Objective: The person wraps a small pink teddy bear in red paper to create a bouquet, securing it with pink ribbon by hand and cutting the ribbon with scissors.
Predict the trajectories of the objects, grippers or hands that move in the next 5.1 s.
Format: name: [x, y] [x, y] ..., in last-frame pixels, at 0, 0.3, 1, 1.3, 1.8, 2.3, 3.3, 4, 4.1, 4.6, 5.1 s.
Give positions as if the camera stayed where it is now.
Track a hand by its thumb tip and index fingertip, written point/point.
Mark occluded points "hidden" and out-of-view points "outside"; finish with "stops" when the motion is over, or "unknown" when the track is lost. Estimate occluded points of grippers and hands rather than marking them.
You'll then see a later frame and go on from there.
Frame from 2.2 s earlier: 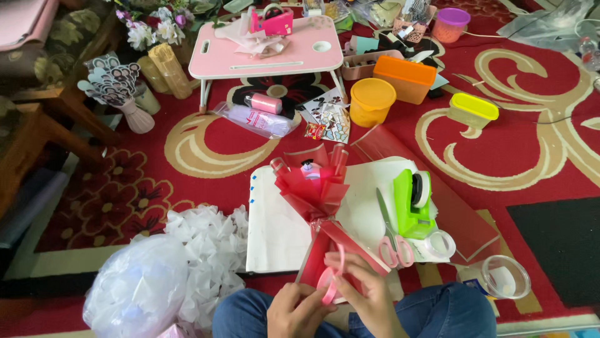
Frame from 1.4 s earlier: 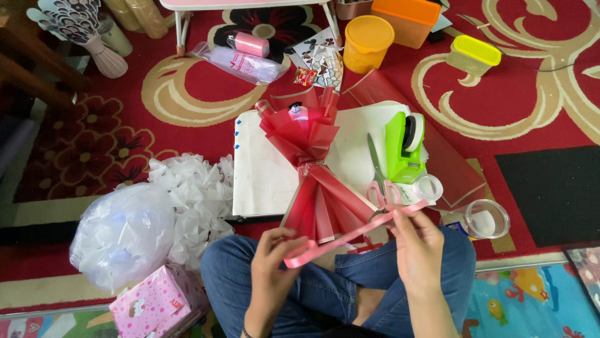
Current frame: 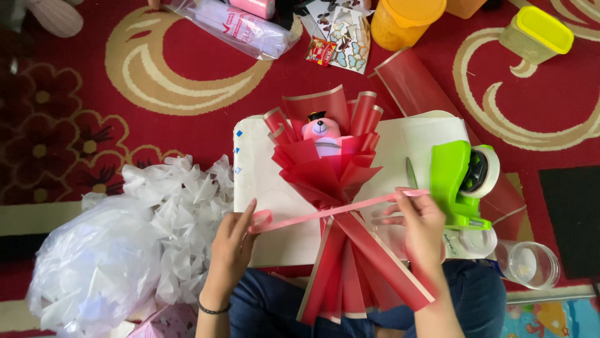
pink ribbon roll: [260, 222] [275, 300] outside outside outside outside hidden outside outside outside outside
left hand: [254, 236]/[253, 208] [267, 325]/[272, 297] outside outside outside outside outside outside outside outside outside
right hand: [399, 199]/[397, 195] [434, 232]/[445, 215] outside outside outside outside outside outside outside outside outside

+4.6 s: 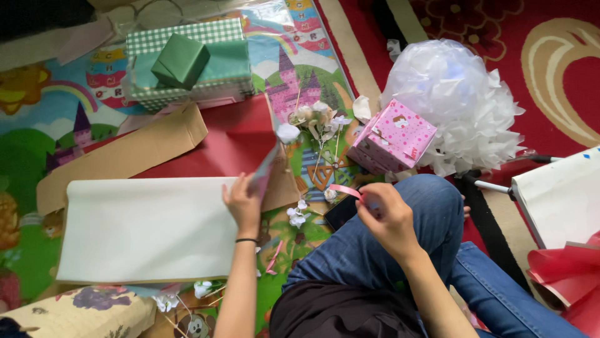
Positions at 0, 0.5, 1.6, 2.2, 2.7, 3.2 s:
pink ribbon roll: [371, 203] [359, 205] [362, 204] [359, 205] [389, 211] [483, 318]
stack of wrapping paper sheets: [173, 221] [166, 206] [150, 184] [143, 156] [162, 215] hidden
left hand: [259, 187]/[256, 177] [207, 183]/[198, 183] [131, 186]/[142, 195] [111, 172]/[115, 176] [352, 201]/[358, 191] [482, 307]/[480, 324]
right hand: [360, 203]/[362, 198] [348, 204]/[348, 200] [355, 206]/[353, 200] [352, 210]/[350, 202] [384, 212]/[385, 205] [491, 310]/[508, 309]

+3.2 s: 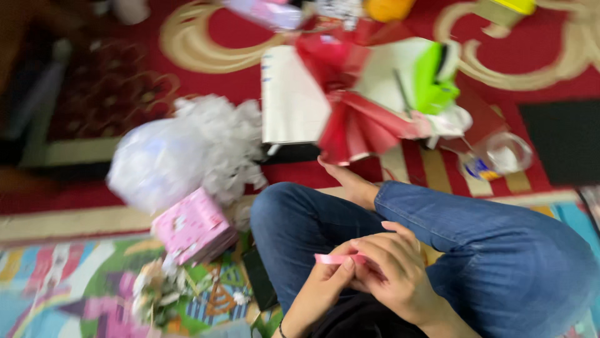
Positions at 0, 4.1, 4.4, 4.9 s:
pink ribbon roll: [362, 264] outside outside outside
left hand: [353, 262]/[372, 249] outside outside outside
right hand: [354, 260]/[354, 249] outside outside outside

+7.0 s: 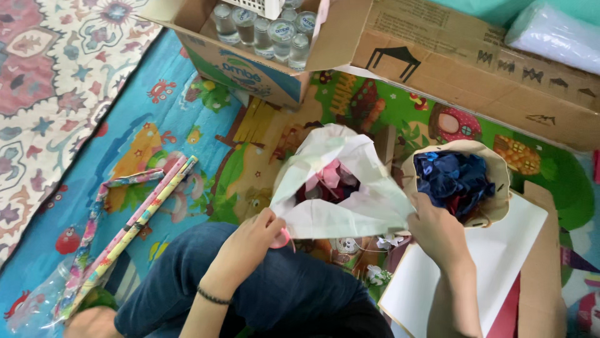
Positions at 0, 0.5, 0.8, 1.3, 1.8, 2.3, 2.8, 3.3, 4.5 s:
pink ribbon roll: [278, 237] [292, 270] [290, 274] [294, 264] [307, 278] [300, 274] [294, 266] [318, 269] hidden
white tote bag: [336, 188] [334, 209] [323, 212] [322, 202] [345, 214] [347, 211] [337, 205] [340, 206] [349, 192]
left hand: [263, 245]/[277, 239] [281, 272]/[294, 270] [285, 275]/[293, 251] [280, 267]/[283, 231] [284, 287]/[296, 243] [281, 278]/[305, 239] [278, 268]/[286, 226] [301, 277]/[323, 263] [374, 285]/[390, 274]
right hand: [421, 223]/[416, 210] [420, 243]/[395, 221] [384, 256]/[397, 264] [323, 232]/[312, 228] [383, 270]/[369, 229] [394, 208]/[396, 176] [370, 192]/[362, 156] [360, 197]/[343, 166] [315, 246]/[303, 240]

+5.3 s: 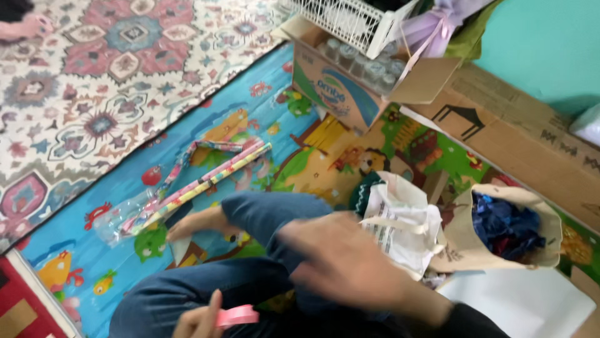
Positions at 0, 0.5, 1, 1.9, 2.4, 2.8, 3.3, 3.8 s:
pink ribbon roll: [236, 317] outside outside outside outside outside outside outside
right hand: [301, 281]/[286, 238] outside outside outside outside outside outside outside

